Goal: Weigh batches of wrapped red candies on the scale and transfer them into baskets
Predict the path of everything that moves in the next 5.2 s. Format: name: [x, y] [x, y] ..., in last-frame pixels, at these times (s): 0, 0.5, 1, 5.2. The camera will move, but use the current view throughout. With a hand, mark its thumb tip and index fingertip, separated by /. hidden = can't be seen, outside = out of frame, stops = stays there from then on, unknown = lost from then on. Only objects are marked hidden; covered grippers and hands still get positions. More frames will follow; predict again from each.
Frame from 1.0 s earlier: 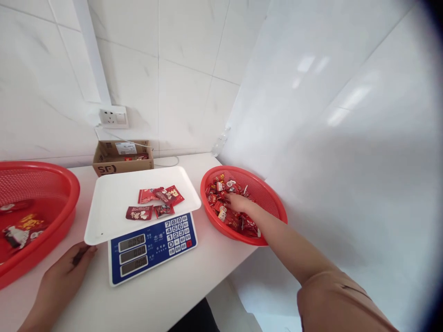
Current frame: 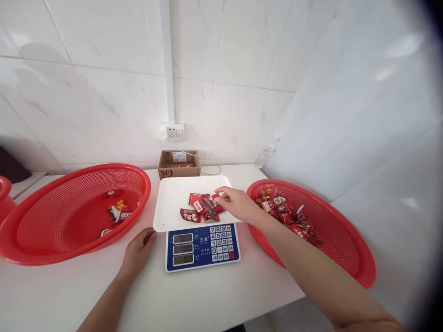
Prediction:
red candy with white label: [216, 196] [198, 205] stops
right hand: [217, 199]/[213, 195] [260, 240]/[256, 223] [259, 232]/[256, 218] [246, 236]/[243, 230]

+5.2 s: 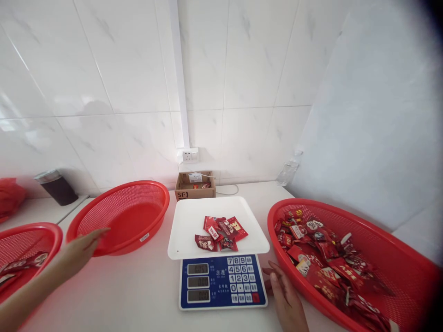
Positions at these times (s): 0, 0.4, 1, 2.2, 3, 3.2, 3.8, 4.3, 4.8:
dark red oblong candy packet: [204, 243] [204, 243] [204, 243] [186, 237] [142, 234] stops
red candy with white label: [213, 231] [213, 231] [213, 231] [213, 231] [221, 225] [217, 222] [139, 217] stops
square red candy packet: [236, 228] [236, 228] [236, 228] [236, 228] [236, 228] [236, 228] [236, 228] [231, 233] [207, 220]

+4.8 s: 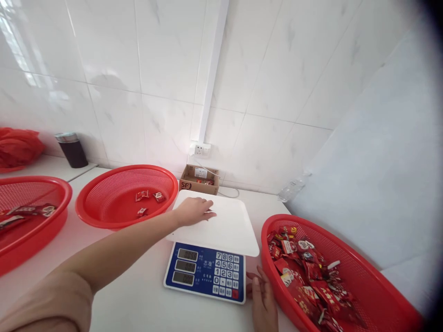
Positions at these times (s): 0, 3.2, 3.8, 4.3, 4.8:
square red candy packet: [206, 212] [151, 206] stops
yellow candy packet: hidden hidden [255, 229] [207, 218] [207, 218]
long red candy packet: hidden hidden [246, 223] [210, 232] [210, 232]
large red candy packet: hidden [307, 295] [272, 240] [235, 234] [235, 234]
left hand: [214, 213]/[207, 209] [163, 234]/[164, 235] stops
right hand: [256, 277]/[257, 266] [282, 270]/[281, 262] [249, 208]/[248, 206] [216, 201]/[217, 203] [230, 208]/[230, 205]

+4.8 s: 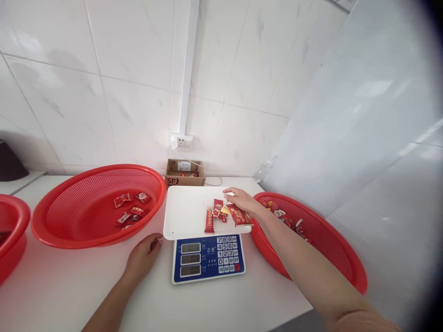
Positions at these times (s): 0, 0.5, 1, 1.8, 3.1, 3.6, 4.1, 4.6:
small red candy packet: hidden hidden hidden hidden hidden [281, 228] [237, 212] [218, 215]
right hand: [223, 196]/[221, 194] [211, 195]/[210, 194] [213, 187]/[215, 187] [219, 184]/[215, 188] [288, 259]/[281, 247] [283, 234]/[277, 228] [244, 213]/[240, 211] [259, 244]/[254, 246]

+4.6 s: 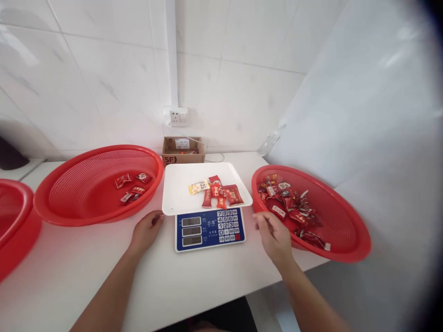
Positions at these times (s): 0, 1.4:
right hand: [258, 216]/[253, 218] [250, 223]/[244, 224]

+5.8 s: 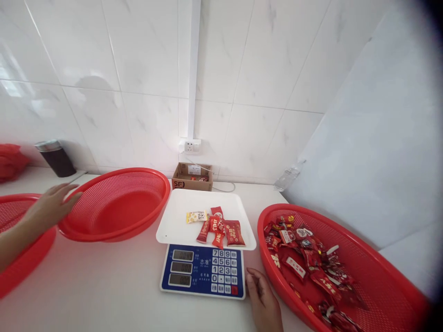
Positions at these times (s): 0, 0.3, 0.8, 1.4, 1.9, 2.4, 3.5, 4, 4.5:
yellow candy packet: [197, 217] [197, 217] [169, 197] hidden hidden hidden hidden hidden hidden
long red candy packet: [204, 231] [204, 231] [204, 231] [198, 218] [158, 207] stops
small red candy packet: [215, 224] [215, 224] [215, 224] [215, 224] [215, 224] [195, 211] [139, 218] stops
left hand: [90, 189]/[90, 184] [188, 224]/[196, 209] [168, 202]/[174, 194] [189, 223]/[195, 218] [199, 224]/[208, 213] [187, 211]/[192, 208] [207, 221]/[226, 214] [220, 218]/[226, 214] [234, 240]/[248, 237]

